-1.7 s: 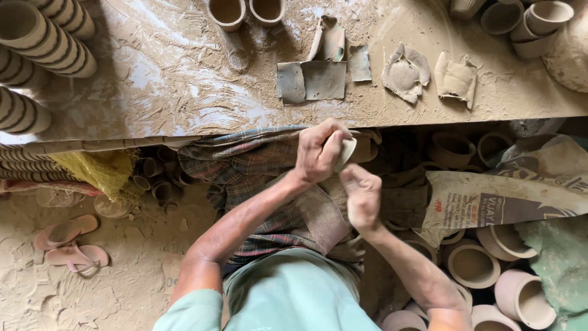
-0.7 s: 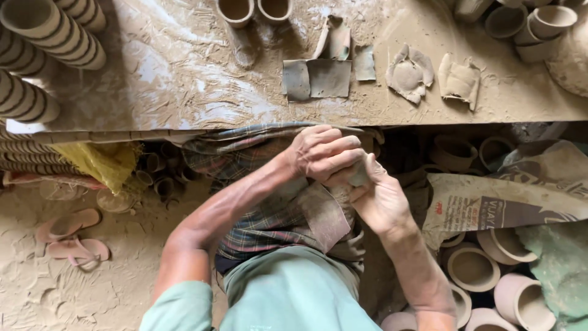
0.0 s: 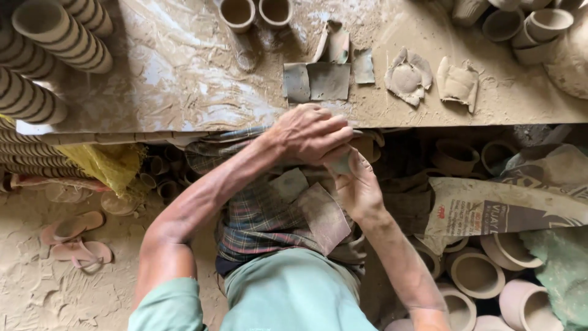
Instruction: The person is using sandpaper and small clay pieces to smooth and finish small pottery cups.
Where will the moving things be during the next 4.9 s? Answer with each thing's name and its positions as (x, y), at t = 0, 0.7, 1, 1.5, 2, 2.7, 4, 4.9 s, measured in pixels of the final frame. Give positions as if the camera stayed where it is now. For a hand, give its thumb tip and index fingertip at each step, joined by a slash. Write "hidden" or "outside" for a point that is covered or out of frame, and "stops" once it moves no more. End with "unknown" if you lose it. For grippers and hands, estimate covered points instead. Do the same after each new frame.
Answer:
small clay cup: (333, 153) (287, 171) (290, 188) (280, 190) (40, 109) outside stops
small grey-green sandpaper piece: (343, 163) (373, 167) (358, 176) (351, 173) (348, 182) (353, 180) (399, 178) (401, 173)
creased pinkish-brown sandpaper piece: hidden hidden hidden (363, 39) (363, 39) (363, 39) (388, 20) (358, 110)
left hand: (349, 142)/(345, 132) (282, 146)/(299, 158) (281, 169)/(302, 180) (262, 180)/(281, 173) (68, 126)/(58, 126) (81, 18)/(66, 23) (379, 17)/(377, 26) (347, 116)/(350, 108)
right hand: (355, 156)/(339, 149) (386, 181)/(380, 161) (373, 188)/(367, 172) (364, 182)/(357, 169) (365, 187)/(359, 173) (369, 186)/(362, 174) (402, 187)/(391, 174) (405, 181)/(394, 171)

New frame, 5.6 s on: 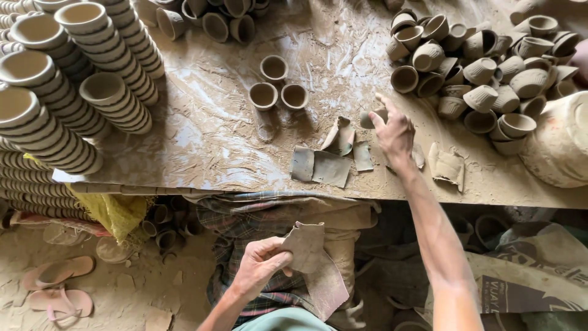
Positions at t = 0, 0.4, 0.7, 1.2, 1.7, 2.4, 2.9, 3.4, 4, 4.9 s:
small grey-green sandpaper piece: (371, 119) (359, 119) stops
creased pinkish-brown sandpaper piece: (304, 246) (290, 249) (304, 232) (326, 247) (343, 260) (398, 270) (395, 274) (390, 277) (380, 284) (325, 276)
large mauve sandpaper sheet: (326, 287) (326, 287) (326, 287) (326, 287) (326, 287) (326, 287) (326, 287) (326, 287) (355, 222) (365, 232)
left hand: (289, 256)/(297, 246) (275, 254)/(286, 249) (278, 225)/(294, 217) (303, 236)/(310, 243) (320, 255)/(325, 261) (311, 213)/(313, 203) (299, 174)/(308, 163) (306, 264)/(316, 250) (315, 214)/(322, 206) (340, 240)/(340, 235)
right hand: (372, 116)/(379, 95) (358, 103)/(375, 80) (319, 211)/(325, 180) (336, 244)/(340, 230) (357, 253)/(360, 249) (414, 270)/(413, 255) (413, 277)/(408, 260) (407, 268)/(402, 261) (400, 263)/(387, 266) (381, 263)/(400, 256)

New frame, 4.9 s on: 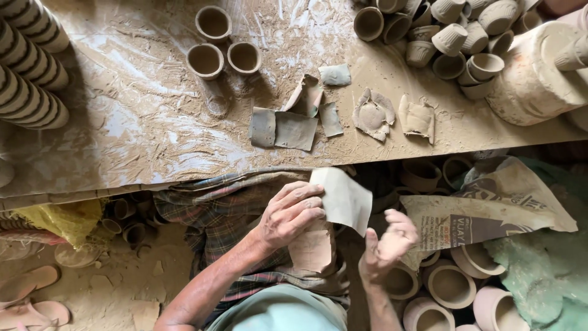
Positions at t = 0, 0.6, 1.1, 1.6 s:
large mauve sandpaper sheet: (343, 199) (348, 199) (359, 205) (361, 189)
left hand: (319, 214)/(318, 209) (323, 187)/(330, 176) (334, 180)/(340, 175) (333, 172)/(338, 157)
right hand: (362, 228)/(379, 217) (369, 199)/(369, 187) (376, 203)/(378, 189) (416, 227)/(383, 181)

